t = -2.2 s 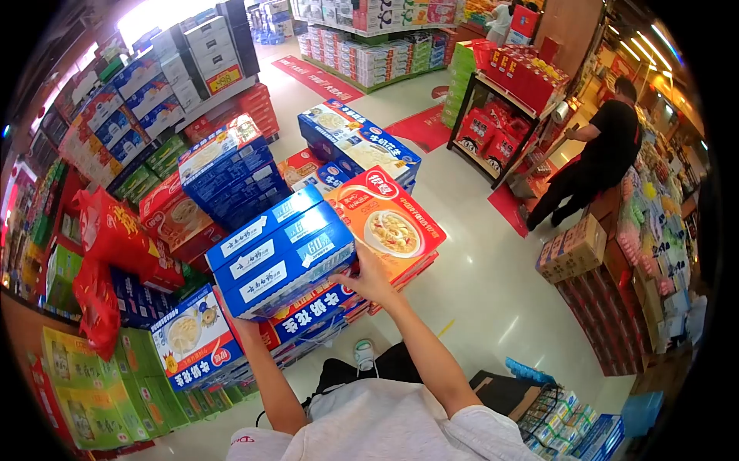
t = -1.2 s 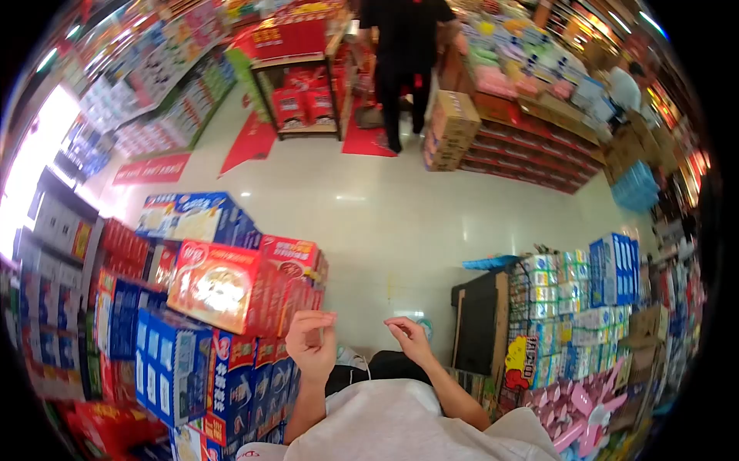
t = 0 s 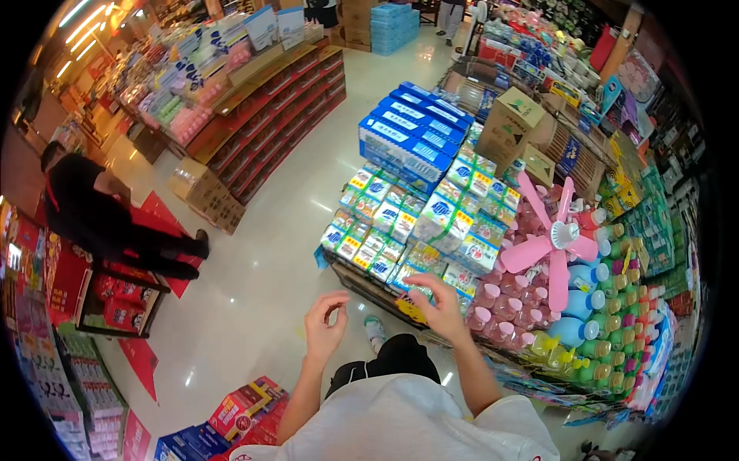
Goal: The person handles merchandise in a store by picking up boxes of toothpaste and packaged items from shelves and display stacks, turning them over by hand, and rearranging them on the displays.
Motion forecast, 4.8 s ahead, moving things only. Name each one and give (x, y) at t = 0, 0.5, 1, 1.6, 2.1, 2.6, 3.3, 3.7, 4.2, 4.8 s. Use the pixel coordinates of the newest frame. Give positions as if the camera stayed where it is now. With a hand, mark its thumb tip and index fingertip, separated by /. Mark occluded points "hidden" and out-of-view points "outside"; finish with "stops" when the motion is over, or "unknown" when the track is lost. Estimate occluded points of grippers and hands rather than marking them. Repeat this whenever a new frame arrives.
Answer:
blue toothpaste box: (398, 158) (398, 158) (386, 148) (377, 151) (343, 152) (349, 195) (367, 164) outside outside outside
left hand: (342, 308)/(344, 297) (367, 225)/(364, 209) (366, 165)/(351, 151) (349, 166)/(332, 158) (290, 165)/(304, 160) (291, 170)/(313, 170) (312, 120)/(347, 129) (396, 393)/(430, 358) outside outside
right hand: (414, 294)/(409, 283) (413, 180)/(420, 155) (414, 179)/(416, 154) (404, 159)/(418, 143) (399, 142)/(424, 130) (349, 258)/(411, 263) (335, 241)/(395, 292) outside outside outside

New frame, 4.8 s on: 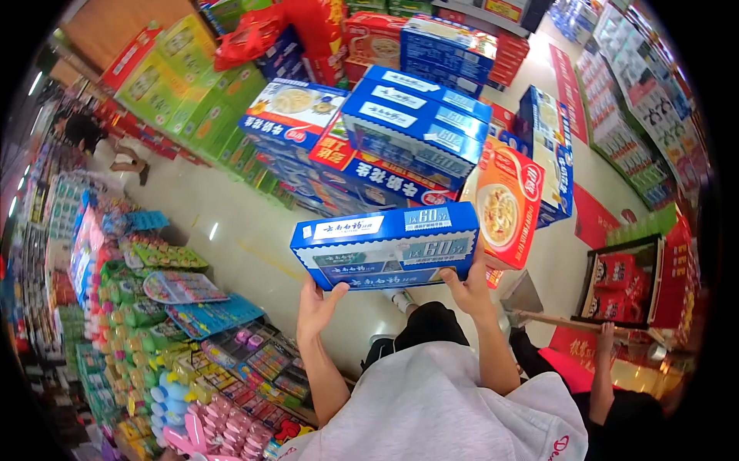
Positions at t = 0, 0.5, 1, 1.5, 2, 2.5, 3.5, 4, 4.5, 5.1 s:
blue toothpaste box: (387, 248) (402, 168) (407, 152) (407, 145) (404, 147) (399, 153) (400, 215) stops
left hand: (343, 283)/(332, 261) (308, 193)/(319, 170) (290, 155)/(312, 139) (301, 143)/(314, 126) (304, 146)/(311, 133) (307, 152)/(319, 145) (299, 294)/(304, 279) (289, 448)/(284, 440) outside outside
right hand: (442, 270)/(467, 229) (437, 225)/(465, 190) (425, 213)/(465, 177) (422, 207)/(462, 172) (419, 212)/(466, 169) (420, 215)/(467, 173) (367, 278)/(361, 278) (318, 385)/(316, 386) outside outside

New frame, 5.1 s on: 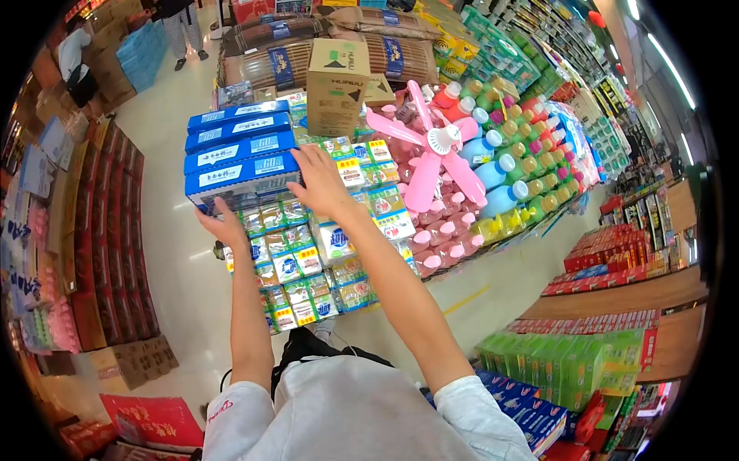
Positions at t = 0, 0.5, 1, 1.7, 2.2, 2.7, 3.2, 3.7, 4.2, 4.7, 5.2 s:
blue toothpaste box: (242, 182) (246, 184) (246, 196) (246, 197) (235, 197) (260, 228) (422, 299) (448, 339) (485, 378) (486, 387) (484, 384)
left hand: (219, 200)/(198, 207) (215, 206)/(200, 209) (207, 214)/(200, 211) (206, 216)/(197, 211) (193, 221)/(196, 208) (148, 264)/(158, 227) (378, 262)/(361, 219) (467, 304)/(455, 252) (522, 359)/(515, 332) (507, 366)/(503, 335) (507, 370)/(510, 346)
right hand: (295, 189)/(299, 157) (298, 188)/(298, 163) (302, 192)/(297, 163) (303, 191)/(296, 156) (286, 196)/(285, 163) (385, 231)/(411, 174) (527, 344)/(525, 320) (479, 400)/(486, 385) (503, 437)/(504, 419) (510, 441)/(509, 426) (502, 429)/(499, 422)

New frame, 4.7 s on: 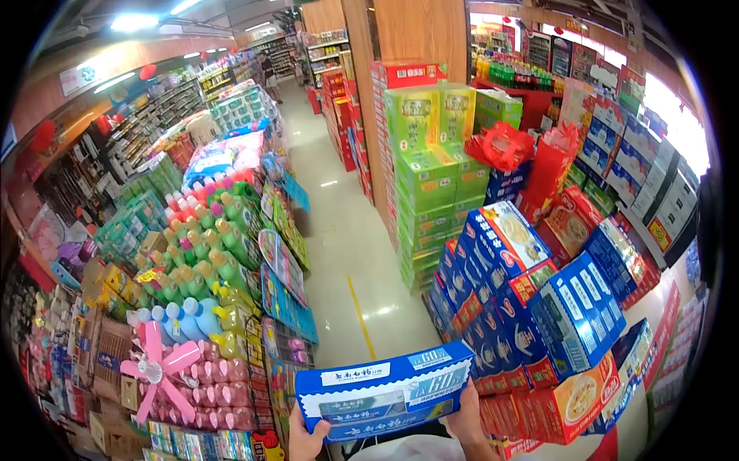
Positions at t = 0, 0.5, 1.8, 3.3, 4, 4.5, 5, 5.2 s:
blue toothpaste box: (385, 392) (375, 399) (390, 386) (591, 290) (584, 290) (590, 296) (603, 297) (603, 297)
left hand: (319, 419)/(295, 396) (318, 425)/(300, 403) (327, 406)/(319, 389) (577, 250)/(567, 239) (559, 265)/(549, 256) (566, 267)/(552, 254) (488, 341)/(476, 328) (463, 362)/(455, 349)
right hand: (471, 384)/(455, 365) (448, 390)/(446, 374) (452, 388)/(452, 366) (587, 339)/(617, 330) (575, 338)/(609, 334) (581, 344)/(614, 340) (510, 382)/(508, 379) (485, 387)/(481, 385)

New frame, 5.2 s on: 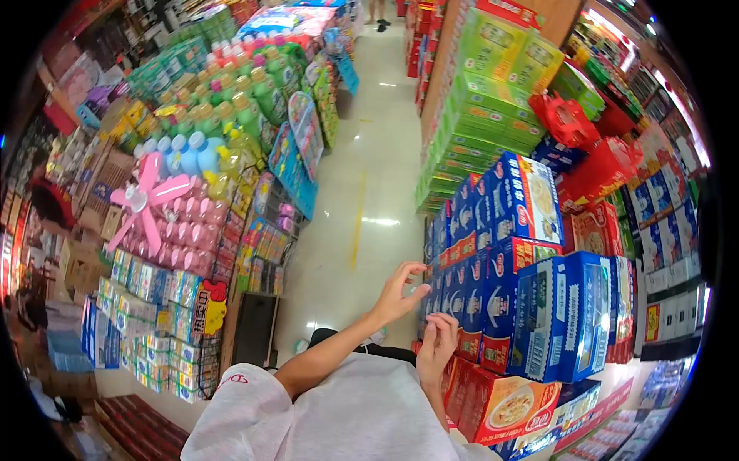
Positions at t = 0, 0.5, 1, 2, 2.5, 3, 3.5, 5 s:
blue toothpaste box: (104, 338) (104, 338) (104, 338) (104, 347) (104, 383) (131, 383) (140, 350) (386, 359)
left hand: (425, 287)/(424, 267) (293, 290)/(285, 279) (157, 353)/(156, 351) (104, 374)/(103, 372) (118, 425)/(115, 409) (113, 421)/(114, 402) (117, 379)/(120, 358) (267, 328)/(283, 261)
right hand: (433, 325)/(430, 321) (321, 322)/(316, 315) (218, 343)/(209, 333) (105, 331)/(88, 317) (102, 367)/(81, 355) (151, 361)/(150, 325) (191, 389)/(203, 322) (397, 440)/(451, 412)

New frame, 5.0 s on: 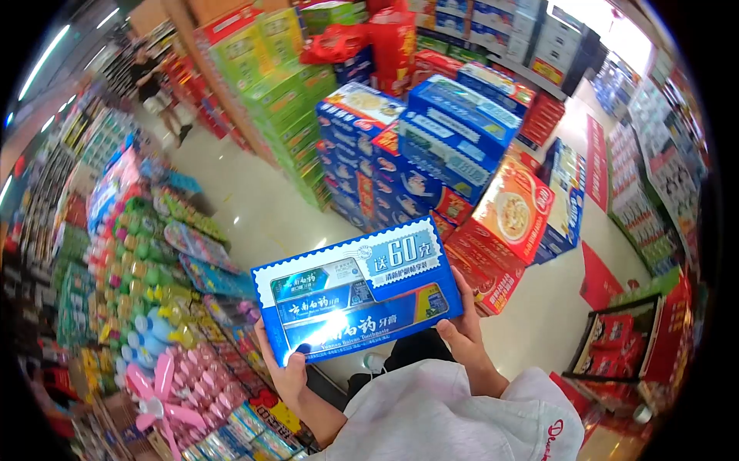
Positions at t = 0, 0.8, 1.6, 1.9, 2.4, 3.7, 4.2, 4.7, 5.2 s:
blue toothpaste box: (358, 290) (470, 122) (454, 96) (452, 94) (451, 99) (473, 107) stops
left hand: (294, 355)/(264, 318) (399, 144)/(367, 125) (392, 110)/(377, 98) (386, 107)/(380, 97) (394, 114)/(385, 102) (439, 251)/(434, 230) (370, 347)/(366, 336) (305, 439)/(283, 406) outside
right hand: (439, 321)/(450, 270) (484, 191)/(517, 175) (473, 146)/(498, 134) (472, 148)/(495, 134) (470, 155)/(498, 144) (434, 242)/(427, 247) (373, 348)/(363, 343) (330, 400)/(320, 398) (291, 455)/(281, 455)

